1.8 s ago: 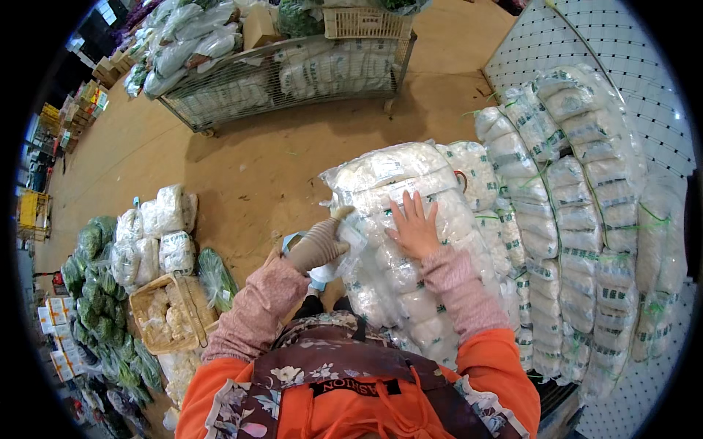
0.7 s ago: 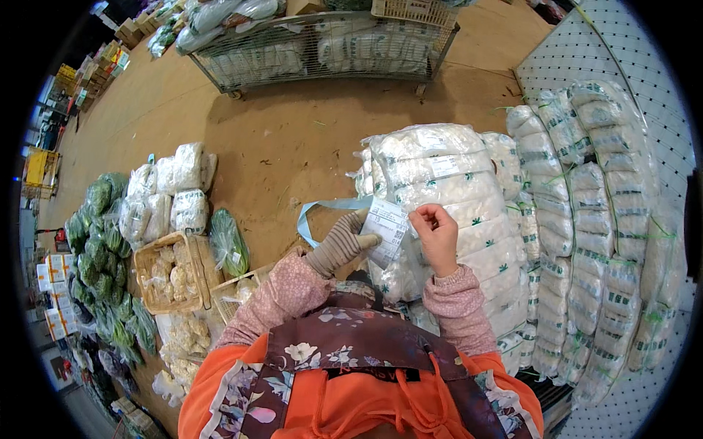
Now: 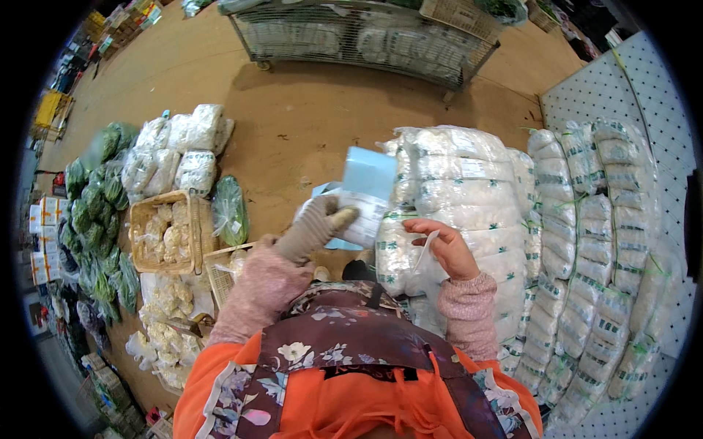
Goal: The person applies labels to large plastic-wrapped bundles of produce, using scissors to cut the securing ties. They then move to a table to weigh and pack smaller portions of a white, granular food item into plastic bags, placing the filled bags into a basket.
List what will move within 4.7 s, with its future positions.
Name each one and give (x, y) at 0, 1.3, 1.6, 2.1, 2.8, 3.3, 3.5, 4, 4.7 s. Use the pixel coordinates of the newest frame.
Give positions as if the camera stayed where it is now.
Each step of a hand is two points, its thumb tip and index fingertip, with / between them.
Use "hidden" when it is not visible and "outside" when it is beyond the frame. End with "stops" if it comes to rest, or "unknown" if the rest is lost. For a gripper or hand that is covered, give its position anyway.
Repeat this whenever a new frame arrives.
strip of white labels on blue backing: (365, 203) (303, 245) (311, 268) (315, 275) (312, 264) (288, 284) (303, 279) (347, 279) (408, 235)
white printed label: (425, 248) (240, 304) (232, 315) (230, 330) (221, 331) (221, 325) (233, 322) (262, 312) (322, 293)
white printed label: hidden (293, 240) (303, 260) (315, 243) (320, 215) (273, 265) (295, 282) (479, 187) (477, 190)
small blue backing paper scrap: (370, 171) hidden hidden (320, 256) (320, 256) (320, 256) (320, 256) (320, 256) hidden
left hand: (353, 215)/(356, 209) (302, 260)/(308, 230) (300, 298)/(315, 267) (293, 319)/(310, 299) (280, 314)/(295, 294) (280, 303)/(295, 280) (300, 302)/(316, 283) (341, 291)/(352, 270) (405, 245)/(404, 209)
right hand: (427, 235)/(414, 229) (296, 300)/(294, 280) (330, 264)/(327, 263) (347, 242)/(344, 241) (362, 209)/(356, 208) (318, 266)/(330, 249) (310, 286)/(313, 276) (494, 194)/(488, 190) (459, 217)/(467, 203)

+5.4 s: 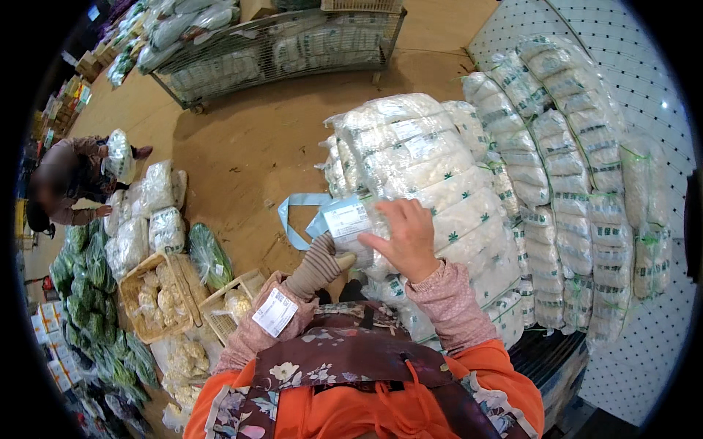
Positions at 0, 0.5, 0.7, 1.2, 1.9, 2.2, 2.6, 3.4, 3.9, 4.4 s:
strip of white labels on blue backing: (347, 223) (382, 252) (383, 253) (384, 246) (382, 239) (378, 250) (411, 265) (411, 272) (376, 224) (380, 247)
white printed label: (275, 313) (286, 310) (296, 312) (311, 312) (289, 315) (284, 321) (293, 324) (327, 314) (375, 286) (319, 304)
white printed label: (347, 217) (459, 198) (433, 158) (432, 170) (439, 174) stops
white printed label: hidden hidden hidden hidden (387, 229) (383, 242) (443, 251) (437, 196) (450, 191) (451, 193)
left hand: (354, 256)/(357, 229) (372, 276)/(380, 267) (374, 271)/(382, 254) (381, 253)/(384, 233) (377, 258)/(375, 221) (372, 272)/(379, 248) (378, 287)/(390, 270) (406, 278)/(406, 274) (417, 239)/(432, 210) (383, 253)/(391, 219)
right hand: (371, 236)/(383, 208) (453, 190)/(442, 196) (440, 158)/(430, 160) (431, 183)/(430, 171) (398, 240)/(395, 246) (405, 243)/(416, 228) (450, 239)/(443, 233) (441, 204)/(429, 201) (466, 185)/(464, 170) (435, 229)/(436, 212)

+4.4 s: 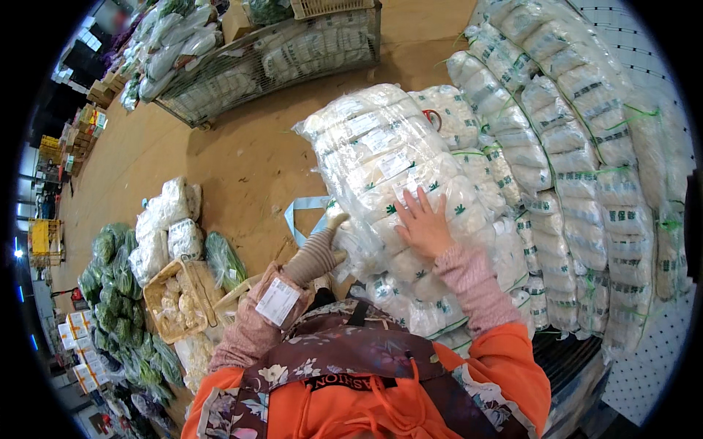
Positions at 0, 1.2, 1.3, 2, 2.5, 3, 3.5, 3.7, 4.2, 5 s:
strip of white labels on blue backing: (338, 247) (348, 296) (350, 294) (355, 266) (344, 296) (334, 339) (361, 337) (368, 337) (369, 319) (357, 361)
white printed label: (277, 302) (254, 326) (256, 327) (273, 325) (248, 342) (245, 360) (286, 377) (298, 383) (302, 384) (273, 387)
white printed label: hidden (475, 228) (479, 208) (430, 208) stops
white printed label: hidden hidden hidden (359, 261) (345, 293) (374, 342) (447, 236) (434, 244) (440, 243) (440, 243)
white printed label: hidden hidden hidden hidden hidden hidden hidden hidden (374, 318) (445, 332)
left hand: (342, 252)/(349, 218) (337, 310)/(349, 298) (340, 305)/(349, 294) (352, 278)/(352, 249) (333, 323)/(346, 291) (320, 350)/(330, 344) (357, 347)/(364, 334) (366, 345)/(372, 332) (371, 328)/(365, 298) (344, 377)/(353, 364)
right hand: (401, 225)/(403, 207) (477, 228)/(461, 223) (482, 212)/(467, 205) (423, 233)/(424, 215) (362, 299)/(359, 299) (389, 329)/(385, 323) (452, 236)/(454, 224) (443, 246)/(440, 235) (412, 322)/(414, 312) (455, 332)/(445, 323)

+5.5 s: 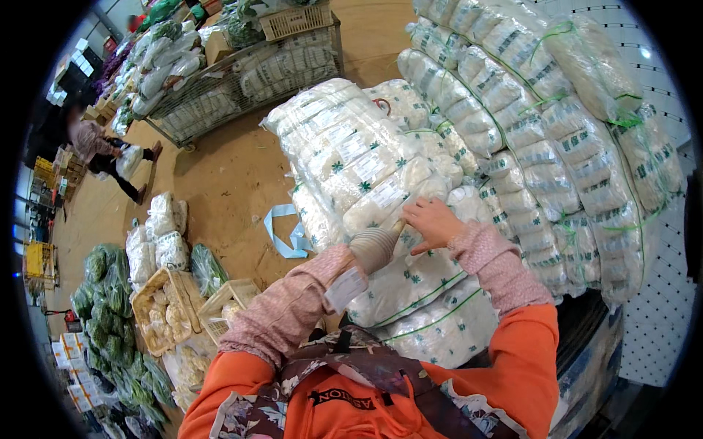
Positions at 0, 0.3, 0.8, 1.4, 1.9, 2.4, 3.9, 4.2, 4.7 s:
strip of white labels on blue backing: (302, 244) (333, 266) (353, 268) (358, 283) (334, 292) (220, 286) (209, 223) (260, 197) (316, 179)
white printed label: (346, 288) (343, 311) (353, 318) (307, 316) (246, 349) (176, 340) hidden (206, 217) (224, 188)
red-handled scissors: (382, 108) (382, 108) (382, 108) (382, 108) hidden hidden (418, 112) (376, 130) (377, 170)
left hand: (389, 251)/(397, 221) (385, 268)/(381, 252) (402, 276)/(394, 255) (371, 261)/(362, 235) (325, 326)/(337, 299) (213, 283)/(217, 269) (190, 218)/(184, 200) (259, 168)/(264, 157) (352, 128)/(365, 112)
right hand: (415, 249)/(408, 219) (443, 231)/(437, 201) (419, 218)/(410, 209) (399, 261)/(398, 242) (351, 279)/(347, 277) (273, 314)/(272, 310) (410, 115)/(419, 107) (373, 146)/(368, 122) (478, 165)/(514, 148)

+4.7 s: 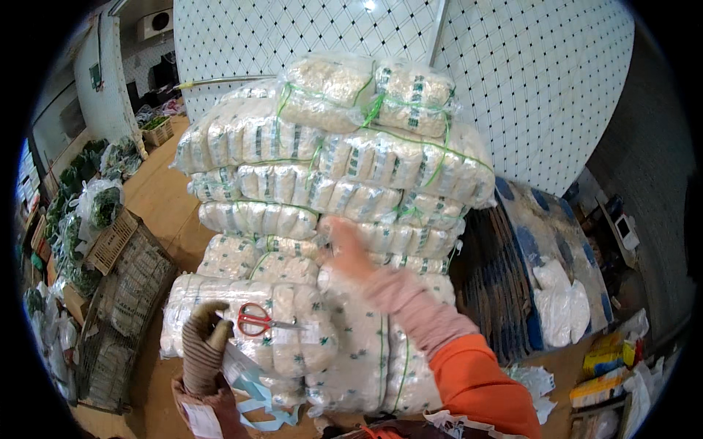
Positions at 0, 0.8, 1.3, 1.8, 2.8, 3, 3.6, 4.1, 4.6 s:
strip of white labels on blue backing: (242, 371) (384, 177) (368, 187) (439, 289) outside outside outside outside outside
white printed label: (203, 420) (354, 159) (349, 169) (329, 312) outside outside outside outside outside
red-handled scissors: (264, 322) (264, 322) (264, 322) (264, 322) (264, 322) (264, 322) (264, 322) (267, 302) (465, 305)
plastic-wrapped bundle with green tie: (413, 99) (420, 97) (431, 101) (464, 173) (406, 353) (406, 358) (412, 341) (413, 352) (413, 352)
left hand: (229, 324)/(226, 307) (380, 118)/(367, 113) (379, 124)/(369, 127) (431, 227)/(429, 228) outside outside outside outside outside
right hand: (320, 255)/(329, 220) (470, 92)/(460, 99) (490, 126)/(484, 140) (536, 229)/(530, 252) (490, 355)/(497, 369) (508, 333)/(514, 353) (437, 340)/(438, 336) (264, 292)/(258, 291) (460, 313)/(460, 312)

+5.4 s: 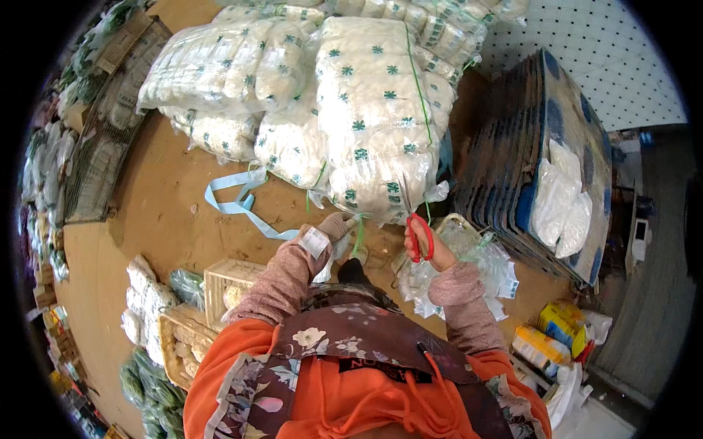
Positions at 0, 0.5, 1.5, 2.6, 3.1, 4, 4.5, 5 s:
strip of white labels on blue backing: (327, 258) (328, 261) (319, 239) (256, 173) (302, 140) (311, 165) (304, 142) (293, 126)
white printed label: (314, 243) (295, 257) (289, 244) (280, 229) (310, 205) (303, 159) (299, 132) (318, 92)
red-handled scissors: (414, 225) (409, 228) (391, 225) (411, 195) (394, 205) (379, 86) (411, 4) (385, 80)
left hand: (356, 220)/(353, 224) (343, 220)/(345, 225) (349, 221)/(344, 227) (322, 181)/(326, 167) (345, 169)/(352, 167) (344, 108)/(345, 108) (337, 89)/(339, 90) (338, 70)/(342, 70)
right hand: (414, 220)/(407, 233) (410, 224)/(404, 239) (389, 220)/(382, 233) (420, 189)/(399, 197) (390, 205)/(382, 212) (378, 81)/(371, 96) (403, 3)/(401, 14) (390, 78)/(379, 89)

